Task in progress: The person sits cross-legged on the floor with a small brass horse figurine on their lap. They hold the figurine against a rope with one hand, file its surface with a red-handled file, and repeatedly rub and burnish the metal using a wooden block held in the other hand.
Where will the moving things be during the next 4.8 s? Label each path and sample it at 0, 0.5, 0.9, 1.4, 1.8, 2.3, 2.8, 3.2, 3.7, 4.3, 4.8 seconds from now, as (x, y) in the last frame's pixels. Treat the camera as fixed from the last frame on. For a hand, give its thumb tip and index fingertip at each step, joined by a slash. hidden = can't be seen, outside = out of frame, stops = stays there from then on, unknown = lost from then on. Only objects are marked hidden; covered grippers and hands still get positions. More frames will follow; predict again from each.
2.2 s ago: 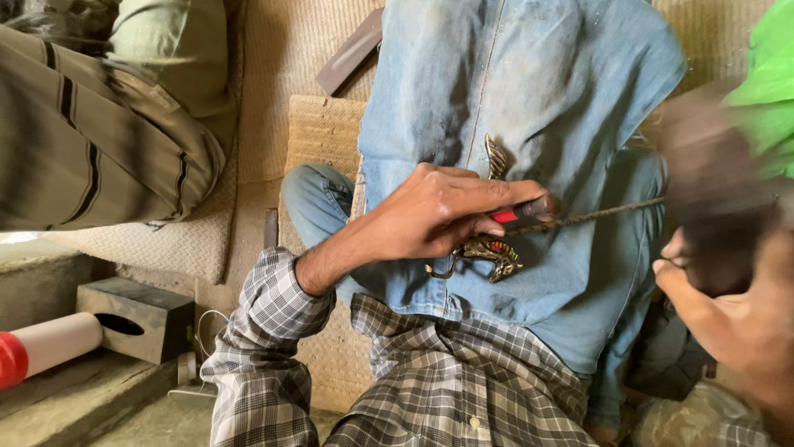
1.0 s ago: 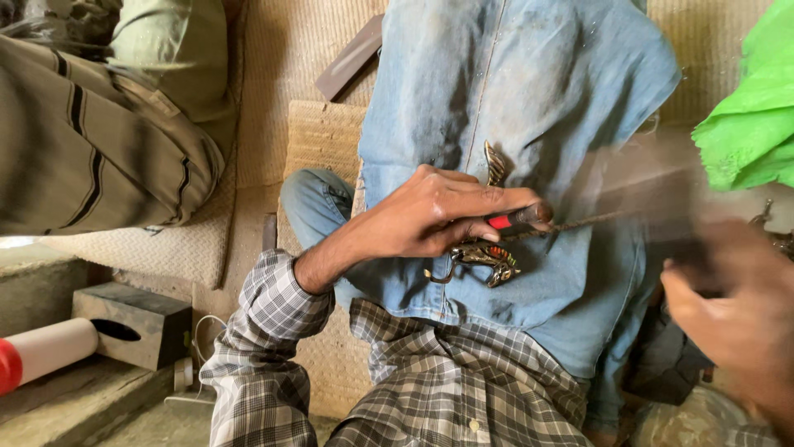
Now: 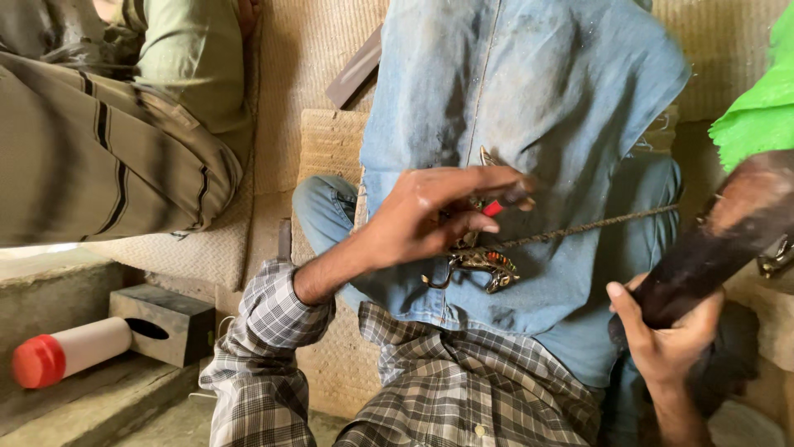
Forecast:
dark wooden block: (710, 246) (731, 255) (629, 226) (665, 198) (708, 183) (608, 209) (617, 203) (658, 193) (638, 198) (657, 217) (655, 248)
red-handled file: (495, 207) (522, 218) (513, 217) (504, 213) (503, 208) (503, 208) (505, 206) (507, 208) (512, 206) (491, 173) (520, 224)
left hand: (493, 217)/(522, 176) (511, 230)/(555, 193) (498, 223)/(539, 194) (483, 220)/(524, 191) (486, 215)/(523, 183) (490, 219)/(528, 186) (492, 214)/(530, 183) (484, 214)/(531, 186) (486, 213)/(537, 180) (496, 179)/(520, 156) (509, 231)/(552, 203)
right hand: (618, 290)/(671, 280) (644, 299)/(699, 273) (659, 289)/(685, 243) (643, 265)/(667, 217) (646, 254)/(679, 235) (656, 258)/(659, 204) (655, 256)/(682, 211) (656, 257)/(688, 210) (659, 255)/(683, 213) (645, 270)/(690, 210) (629, 286)/(689, 246)

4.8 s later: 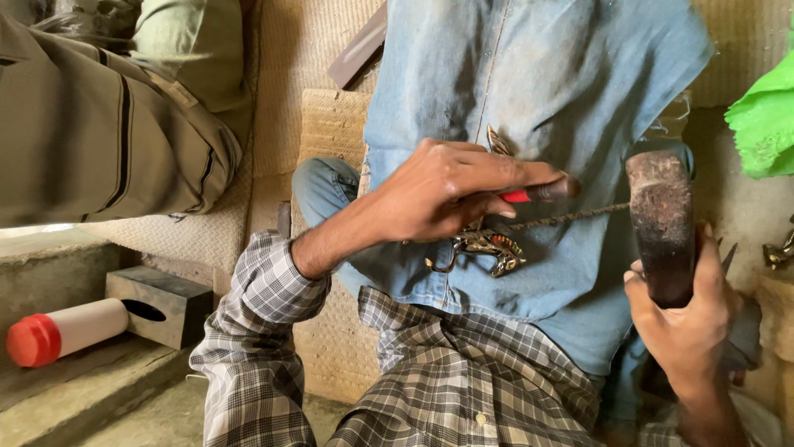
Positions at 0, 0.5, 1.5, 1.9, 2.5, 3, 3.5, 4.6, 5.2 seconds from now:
dark wooden block: (664, 227) (733, 234) (699, 214) (777, 239) (769, 244) (678, 219) (571, 254) (545, 275) (499, 270)
red-handled file: (519, 195) (525, 211) (535, 216) (534, 218) (521, 210) (471, 234) hidden (407, 230) (384, 274)
brass horse figurine: (476, 238) (476, 238) (476, 238) (476, 238) (476, 238) (476, 238) (476, 238) (424, 250) (413, 255)
left hand: (507, 204)/(554, 170) (504, 208)/(565, 186) (501, 220)/(571, 194) (506, 225)/(576, 196) (501, 216)/(558, 185) (468, 252)/(501, 217) (410, 422)/(415, 420) (384, 251)/(395, 207) (360, 299)/(385, 263)
right hand: (634, 269)/(702, 224) (666, 274)/(692, 270) (660, 286)/(694, 248) (675, 274)/(747, 232) (666, 272)/(700, 262) (632, 282)/(686, 224) (516, 312)/(542, 246) (456, 317)/(503, 279) (466, 317)/(483, 252)

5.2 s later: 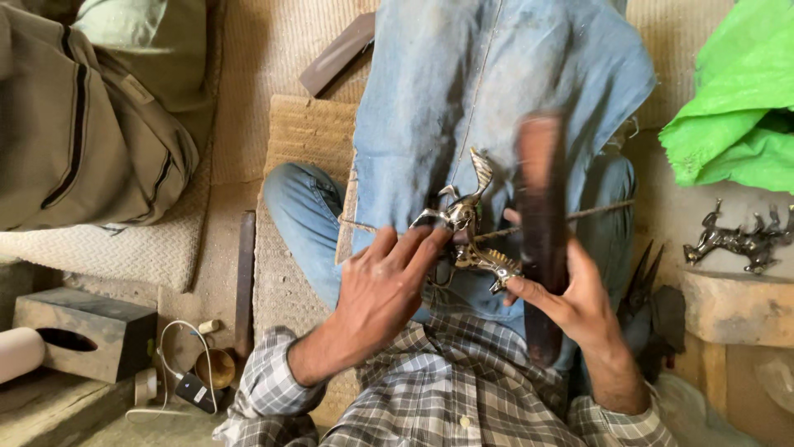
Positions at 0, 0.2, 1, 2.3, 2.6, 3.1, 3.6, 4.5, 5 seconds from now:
dark wooden block: (542, 236) (548, 240) (687, 308) (664, 213) (605, 217) (600, 230) (608, 223) (665, 225) (587, 231)
red-handled file: (437, 242) (426, 248) (533, 222) stops
brass horse figurine: (464, 223) (466, 226) (506, 261) stops
left hand: (407, 271)/(442, 229) (396, 272)/(430, 227) (523, 242)/(560, 193) (528, 247)/(568, 209) (529, 247)/(569, 209) (518, 246)/(558, 210) (521, 248)/(560, 210) (520, 243)/(558, 193) (524, 249)/(562, 206)
right hand: (514, 282)/(522, 222) (516, 284)/(525, 236) (607, 296)/(658, 266) (616, 272)/(651, 241) (613, 268)/(636, 247) (618, 266)/(642, 223) (606, 273)/(635, 231) (608, 266)/(656, 242) (615, 283)/(636, 242)

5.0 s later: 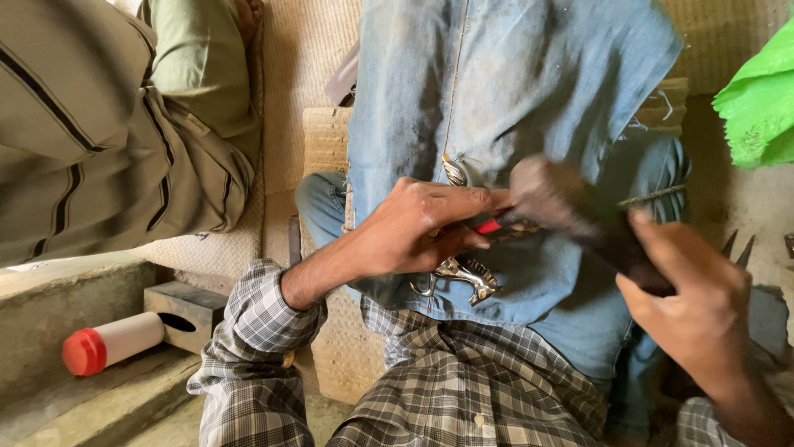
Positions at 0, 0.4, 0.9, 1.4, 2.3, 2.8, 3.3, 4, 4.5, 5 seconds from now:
dark wooden block: (589, 221) (679, 181) (587, 198) (594, 208) (621, 205) (685, 190) (685, 190) (695, 187) (716, 250) (599, 194)
left hand: (483, 249)/(513, 203) (480, 247)/(517, 196) (479, 240)/(519, 197) (478, 240)/(517, 195) (469, 241)/(513, 197) (472, 238)/(510, 196) (478, 241)/(509, 194) (478, 247)/(505, 197) (476, 250)/(497, 201) (476, 245)/(497, 196)
right hand: (628, 280)/(644, 233) (613, 251)/(635, 229) (627, 257)/(633, 214) (619, 249)/(640, 191) (610, 260)/(647, 200) (601, 258)/(633, 226) (612, 253)/(637, 237) (614, 249)/(642, 225) (633, 260)/(663, 255) (627, 253)/(647, 191)

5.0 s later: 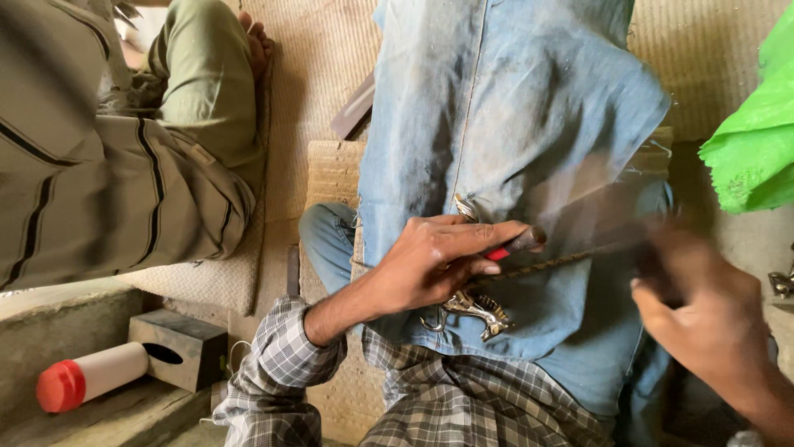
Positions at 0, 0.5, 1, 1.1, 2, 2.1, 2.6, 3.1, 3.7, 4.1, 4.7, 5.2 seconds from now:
dark wooden block: (608, 223) (723, 295) (738, 176) (726, 169) (645, 207) (671, 189) (621, 212) (675, 172) (641, 170) (643, 170) (662, 130) (624, 182)
red-handled file: (500, 253) (420, 221) (459, 211) (468, 213) (501, 221) (501, 221) (502, 214) (502, 211) (481, 203) (485, 203) stops
left hand: (496, 272)/(520, 225) (433, 233)/(413, 187) (469, 220)/(459, 168) (477, 229)/(471, 176) (505, 246)/(517, 187) (505, 246)/(517, 188) (506, 238)/(516, 180) (504, 234)/(516, 176) (491, 219)/(488, 162) (495, 221)/(495, 161) (496, 223)/(491, 169) (499, 222)/(502, 162)
right hand: (637, 281)/(656, 222) (621, 294)/(674, 266) (642, 271)/(676, 258) (643, 266)/(682, 250) (683, 283)/(709, 202) (684, 270)/(701, 207) (689, 265)/(684, 190) (683, 260)/(699, 153) (656, 219)/(695, 131) (689, 231)/(729, 143) (681, 206)/(690, 89) (708, 237)/(676, 141)

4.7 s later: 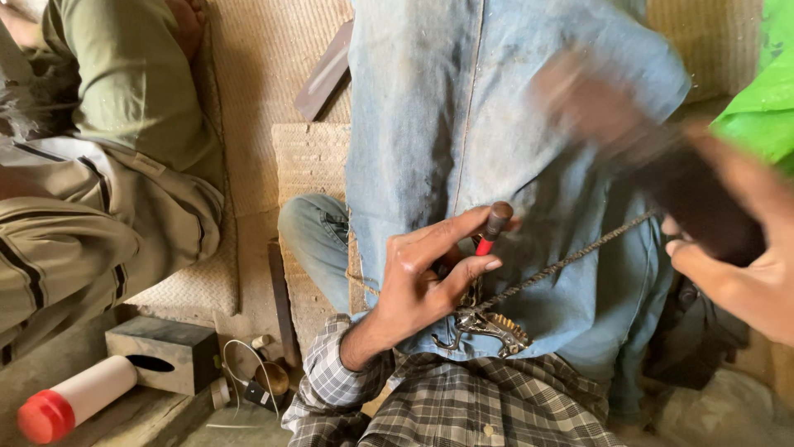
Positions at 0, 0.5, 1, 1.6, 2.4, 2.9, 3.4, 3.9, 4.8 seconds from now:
dark wooden block: (651, 159) (611, 201) (650, 190) (663, 198) (655, 169) (699, 122) (635, 180) (653, 163) (637, 190)
red-handled file: (485, 246) (486, 246) (489, 245) (489, 247) (472, 249) stops
left hand: (494, 263)/(487, 213) (498, 266)/(498, 209) (496, 266)/(499, 208) (496, 268)/(495, 214) (481, 265)/(481, 207) (479, 261)/(483, 208) (477, 261)/(483, 208) stops
right hand: (667, 235)/(681, 120) (687, 253)/(664, 169) (709, 256)/(686, 168) (726, 258)/(702, 170) (702, 241)/(700, 201) (716, 240)/(741, 149) (699, 242)/(688, 192) (697, 240)/(684, 179) (698, 256)/(668, 179)

